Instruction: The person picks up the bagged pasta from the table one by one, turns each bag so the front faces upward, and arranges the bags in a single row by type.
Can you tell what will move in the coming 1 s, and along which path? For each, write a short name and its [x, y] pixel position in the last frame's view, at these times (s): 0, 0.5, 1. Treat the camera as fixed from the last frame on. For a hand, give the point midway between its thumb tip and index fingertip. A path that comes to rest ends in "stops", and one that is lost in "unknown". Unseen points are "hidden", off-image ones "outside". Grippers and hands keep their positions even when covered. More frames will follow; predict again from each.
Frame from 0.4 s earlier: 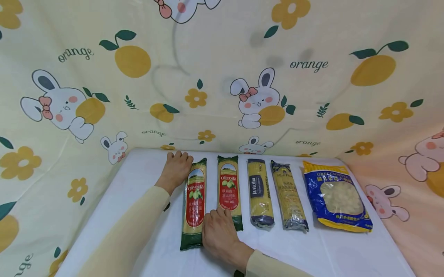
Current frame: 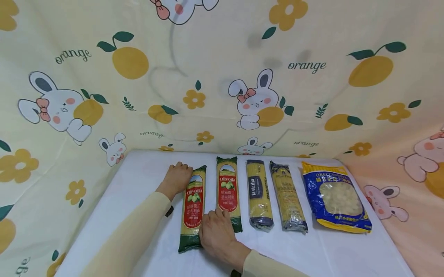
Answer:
green and red Olivoila spaghetti bag: [194, 206] [195, 206] [197, 195]
left hand: [194, 175] [201, 221] [201, 208]

